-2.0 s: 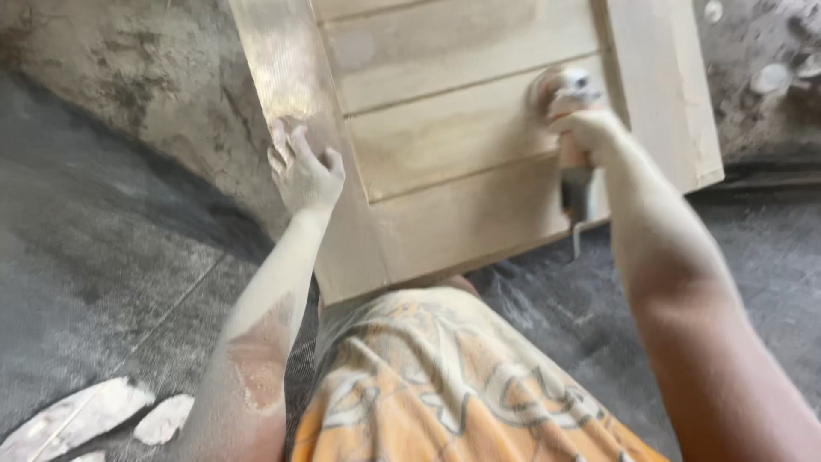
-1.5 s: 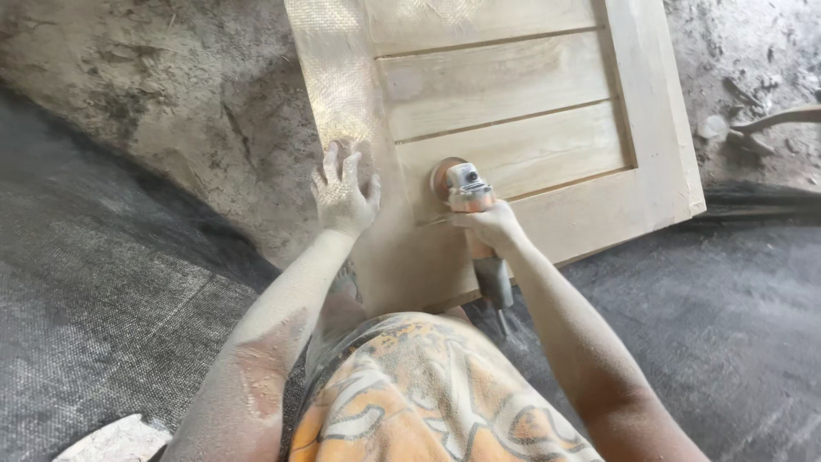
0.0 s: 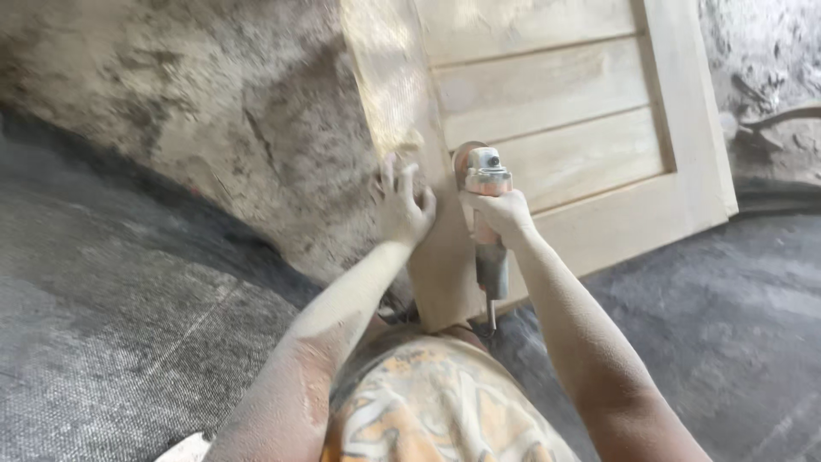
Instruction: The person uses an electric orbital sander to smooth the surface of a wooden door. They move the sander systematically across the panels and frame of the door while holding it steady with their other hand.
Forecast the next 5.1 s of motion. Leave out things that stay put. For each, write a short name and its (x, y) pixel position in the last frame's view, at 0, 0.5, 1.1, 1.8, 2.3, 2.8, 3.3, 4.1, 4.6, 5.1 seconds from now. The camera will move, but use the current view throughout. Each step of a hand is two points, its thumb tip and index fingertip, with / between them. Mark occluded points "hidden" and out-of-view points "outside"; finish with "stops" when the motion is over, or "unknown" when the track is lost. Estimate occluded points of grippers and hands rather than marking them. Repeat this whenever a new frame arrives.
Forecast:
orange and grey electric sander: (488, 216) (493, 239) (506, 239) (653, 176) (584, 176) (531, 203) (509, 227) (509, 242) (494, 254) (525, 240)
right hand: (466, 198)/(472, 197) (472, 225)/(479, 224) (481, 223)/(489, 220) (632, 165)/(637, 160) (564, 171)/(563, 162) (509, 208)/(519, 193) (492, 215)/(499, 209) (491, 228)/(495, 220) (473, 239)/(478, 236) (506, 224)/(513, 220)

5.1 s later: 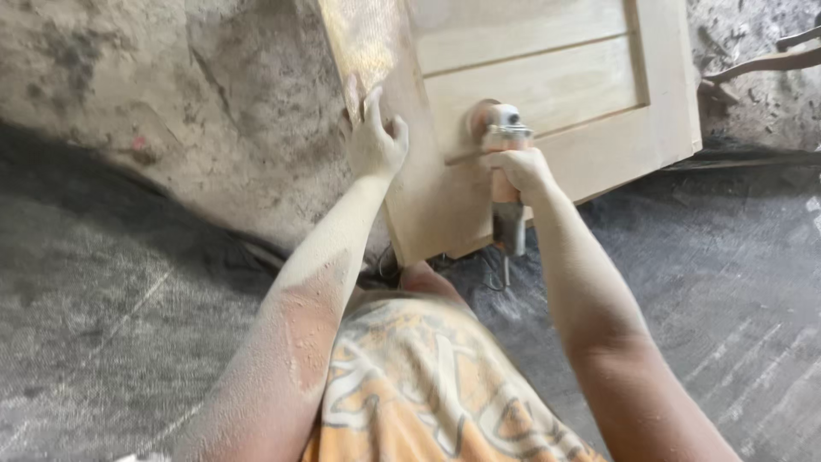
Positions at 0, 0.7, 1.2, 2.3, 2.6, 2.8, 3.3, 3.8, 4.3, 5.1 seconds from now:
orange and grey electric sander: (507, 175) (474, 188) (476, 166) (605, 112) (614, 92) (565, 104) (648, 79) (666, 117) (624, 132) (659, 124)
left hand: (395, 120)/(378, 88) (395, 121)/(379, 88) (393, 123)/(379, 89) (405, 115)/(397, 90) (409, 116)/(399, 92) (403, 110)/(394, 85) (413, 127)/(396, 103) (414, 123)/(400, 98) (394, 125)/(384, 99) (399, 124)/(386, 99)
right hand: (487, 158)/(493, 155) (451, 170)/(458, 169) (458, 144)/(467, 145) (588, 98)/(594, 92) (593, 81)/(595, 77) (552, 107)/(545, 91) (631, 74)/(632, 73) (652, 117)/(653, 113) (613, 140)/(604, 126) (641, 124)/(648, 117)

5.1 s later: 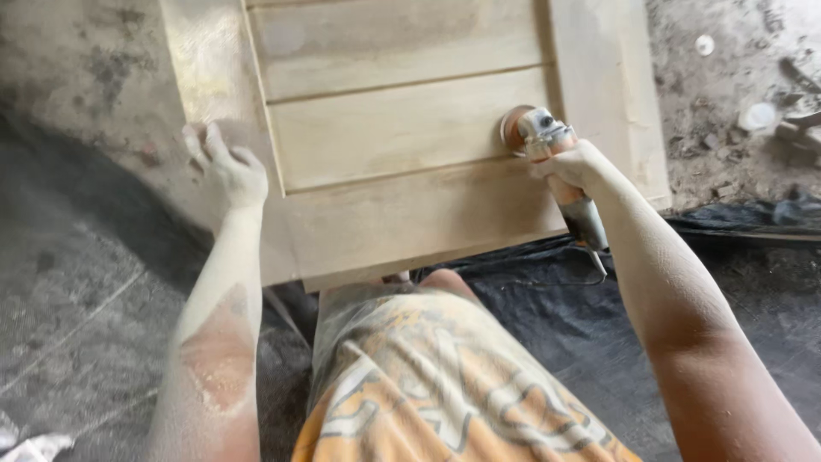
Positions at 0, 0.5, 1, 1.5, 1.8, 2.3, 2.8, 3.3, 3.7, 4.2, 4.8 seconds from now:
orange and grey electric sander: (561, 173) (414, 189) (387, 200) (404, 202) (335, 209) (427, 198) (529, 157) (374, 166) (474, 161) (531, 154) (508, 160)
left hand: (233, 152)/(211, 126) (222, 156)/(193, 130) (219, 165)/(195, 139) (219, 158)/(190, 136) (220, 157)/(204, 140) (224, 155)/(208, 143) (230, 145)/(207, 140) (225, 148)/(205, 139) (225, 146)/(207, 138) (222, 141)/(207, 139) (224, 148)/(211, 146)
right hand: (535, 171)/(552, 164) (392, 200)/(403, 181) (362, 203)/(375, 188) (378, 194)/(389, 178) (310, 213)/(323, 195) (406, 196)/(411, 178) (503, 144)/(526, 136) (351, 178)/(361, 157) (454, 169)/(464, 155) (506, 148)/(521, 131) (486, 166)/(496, 148)

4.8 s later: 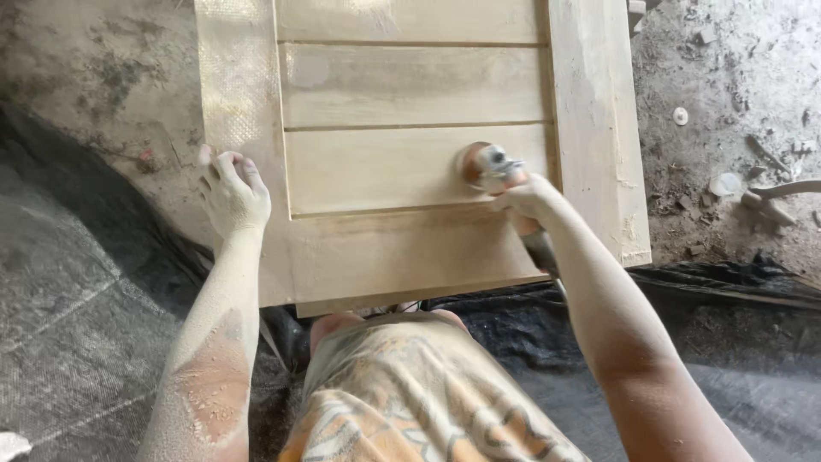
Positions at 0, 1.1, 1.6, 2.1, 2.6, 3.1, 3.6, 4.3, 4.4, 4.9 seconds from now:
orange and grey electric sander: (516, 203) (574, 218) (546, 213) (572, 161) (576, 211) (571, 176) (562, 223) (401, 213) (449, 216) (538, 179)
left hand: (249, 165)/(237, 161) (248, 161)/(240, 159) (250, 158)/(239, 157) (250, 156)/(238, 157) (253, 153)/(239, 155) (251, 153)/(236, 156) (253, 156)/(233, 157) (242, 162)/(222, 156) (243, 164)/(223, 156) (261, 159)/(224, 148)
right hand: (495, 206)/(505, 190) (552, 221)/(561, 207) (524, 219)/(529, 204) (549, 160)/(554, 153) (553, 213)/(559, 201) (546, 175)/(554, 165) (535, 220)/(544, 213) (381, 224)/(385, 203) (425, 221)/(432, 208) (515, 167)/(529, 157)

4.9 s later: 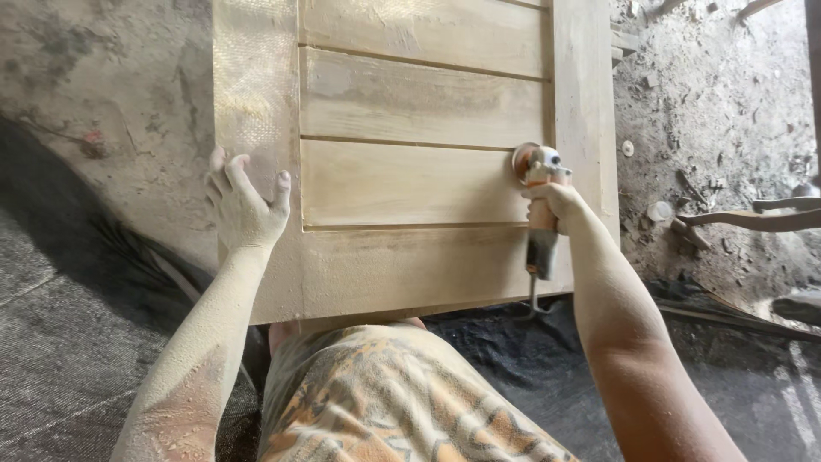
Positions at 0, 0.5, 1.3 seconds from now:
orange and grey electric sander: (541, 208) (483, 213) (388, 200)
left hand: (285, 174)/(242, 159) (274, 179)/(243, 165) (266, 178)/(250, 173)
right hand: (522, 196)/(532, 186) (463, 221)/(471, 211) (360, 194)/(372, 185)

